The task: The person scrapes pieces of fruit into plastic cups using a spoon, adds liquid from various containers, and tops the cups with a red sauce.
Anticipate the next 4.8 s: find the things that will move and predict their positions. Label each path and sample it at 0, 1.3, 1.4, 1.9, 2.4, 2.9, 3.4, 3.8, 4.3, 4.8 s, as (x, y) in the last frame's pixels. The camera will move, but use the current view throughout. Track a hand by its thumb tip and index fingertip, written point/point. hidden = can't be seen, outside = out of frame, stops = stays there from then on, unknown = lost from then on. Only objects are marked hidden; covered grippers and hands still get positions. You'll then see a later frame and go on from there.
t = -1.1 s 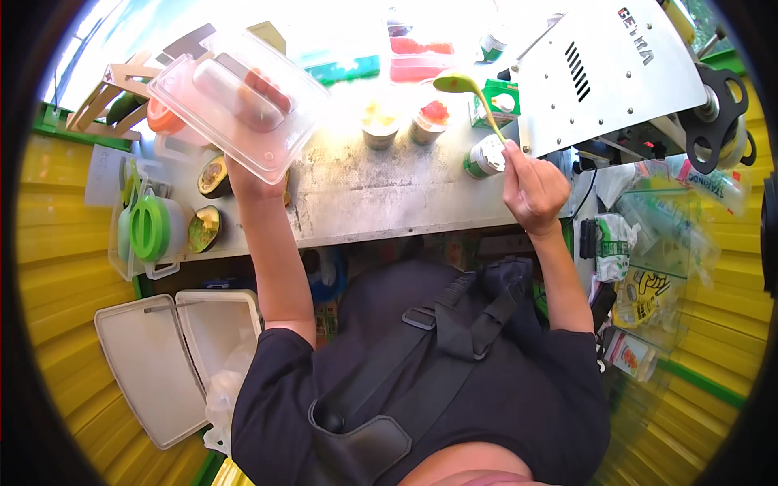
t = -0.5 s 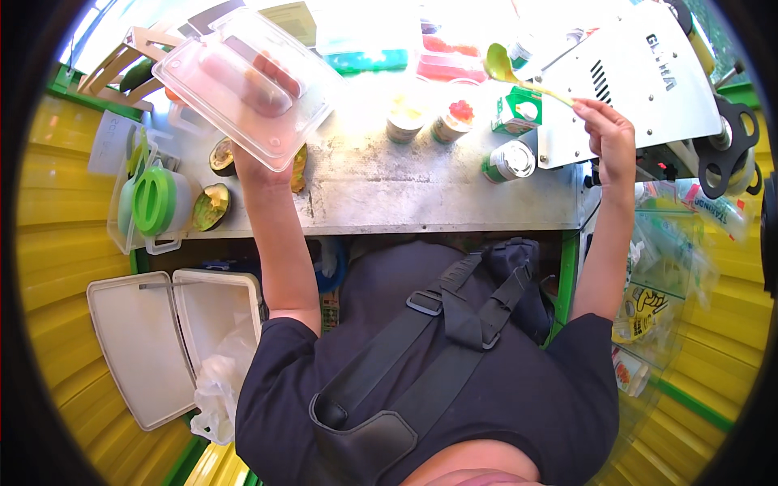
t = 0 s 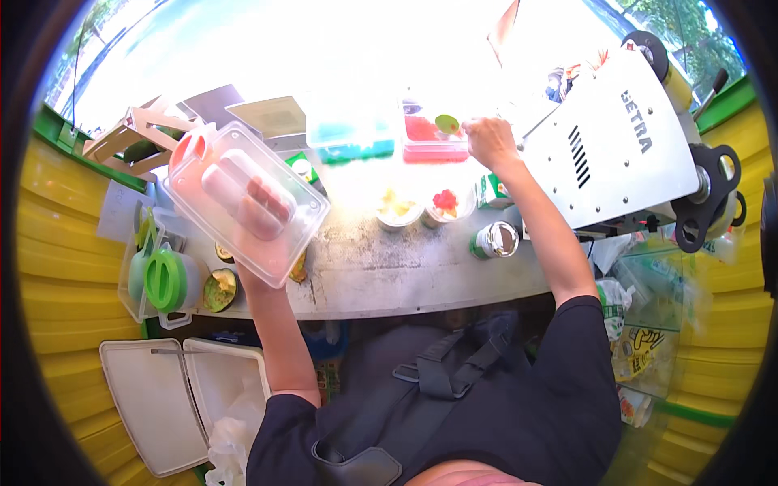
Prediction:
clear plastic container lid: (247, 202) (247, 195) (246, 195) (245, 181) (254, 163) (288, 145) (441, 104) (440, 120) (438, 130) (438, 130)
green plastic spoon: (456, 125) (430, 167) (425, 175) (429, 197) (443, 184) (445, 178) (470, 129) (478, 115) hidden hidden
left hand: (239, 206)/(251, 180) (242, 202)/(252, 172) (240, 202)/(252, 172) (238, 185)/(254, 151) (248, 157)/(263, 129) (275, 124)/(282, 100) (442, 98)/(443, 92) (432, 120)/(434, 110) (367, 208)/(335, 159) (401, 219)/(382, 196)
right hand: (472, 133)/(469, 134) (489, 192)/(483, 176) (483, 214)/(475, 197) (484, 248)/(468, 238) (493, 226)/(491, 213) (505, 184)/(500, 177) (498, 114)/(491, 109) (483, 105)/(487, 99) (489, 334)/(485, 325) (500, 344)/(504, 345)

